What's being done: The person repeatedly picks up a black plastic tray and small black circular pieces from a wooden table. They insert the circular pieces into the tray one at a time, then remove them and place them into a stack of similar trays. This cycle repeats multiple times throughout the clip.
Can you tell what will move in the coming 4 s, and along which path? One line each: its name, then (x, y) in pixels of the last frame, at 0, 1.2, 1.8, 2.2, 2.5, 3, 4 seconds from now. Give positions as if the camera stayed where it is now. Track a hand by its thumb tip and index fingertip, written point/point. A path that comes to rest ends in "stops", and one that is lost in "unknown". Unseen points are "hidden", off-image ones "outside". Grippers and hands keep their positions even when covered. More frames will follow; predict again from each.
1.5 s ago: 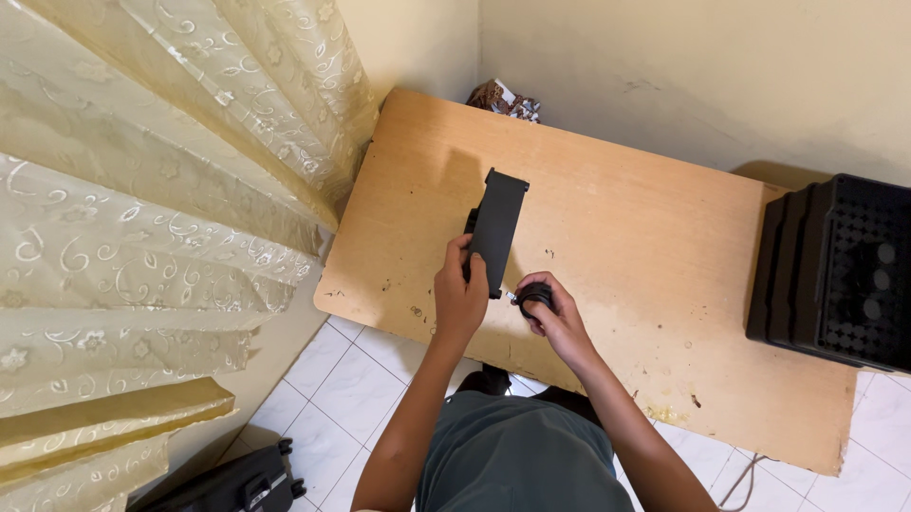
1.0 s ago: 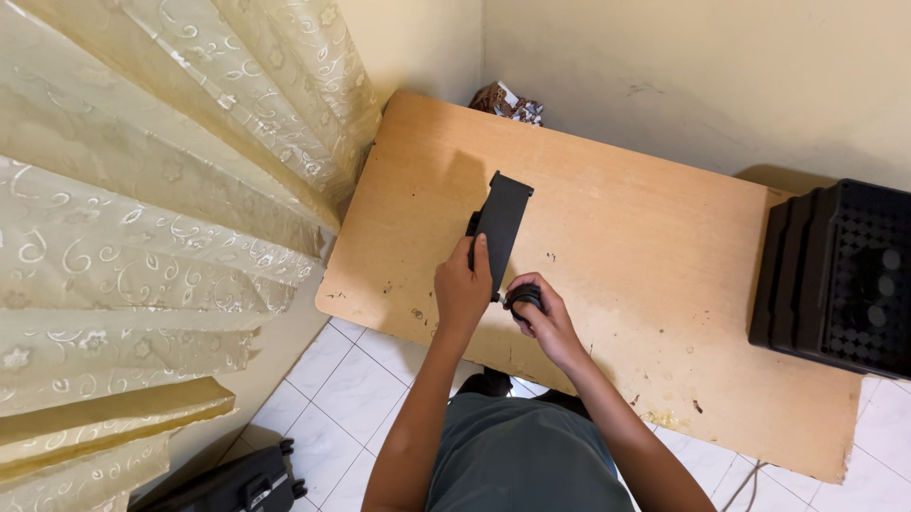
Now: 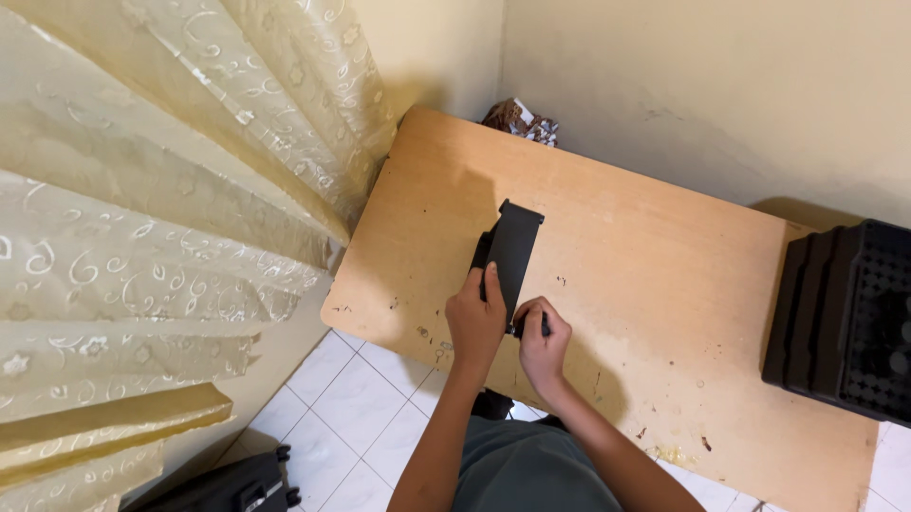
black caster wheel: (531, 324) (533, 317) (537, 316) (542, 318) (543, 318) (539, 319) (558, 331)
left hand: (492, 265)/(490, 291) (496, 260)/(492, 290) (495, 259)/(494, 289) (501, 258)/(498, 286) (502, 259)/(497, 289) (500, 259)/(496, 289) (540, 298)/(529, 294)
right hand: (535, 302)/(519, 318) (536, 297)/(521, 312) (533, 293)/(521, 309) (531, 301)/(523, 309) (531, 302)/(522, 309) (536, 294)/(522, 312) (560, 305)/(540, 304)

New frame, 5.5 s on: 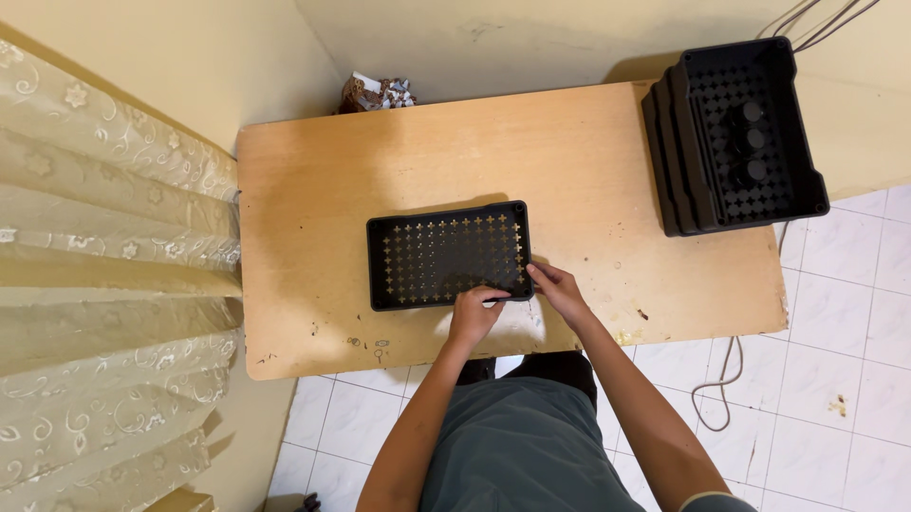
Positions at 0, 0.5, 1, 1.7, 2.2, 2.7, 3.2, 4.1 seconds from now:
black perforated plastic tray: (448, 256) (446, 254) (453, 279) stops
black caster wheel: (756, 169) (756, 169) (756, 169) (756, 169) (756, 169) (756, 169) (773, 209) (824, 236)
left hand: (504, 302)/(508, 292) (499, 297)/(496, 291) (557, 347)/(558, 347) (723, 354)/(721, 353) (750, 342)/(748, 344) (832, 297)/(822, 296) (824, 221)/(794, 196) (895, 248)/(851, 222)
right hand: (530, 267)/(525, 263) (567, 280)/(558, 278) (619, 323)/(608, 317) (754, 332)/(734, 326) (780, 328)/(760, 322) (841, 296)/(817, 292) (889, 251)/(859, 254) (891, 236)/(848, 238)

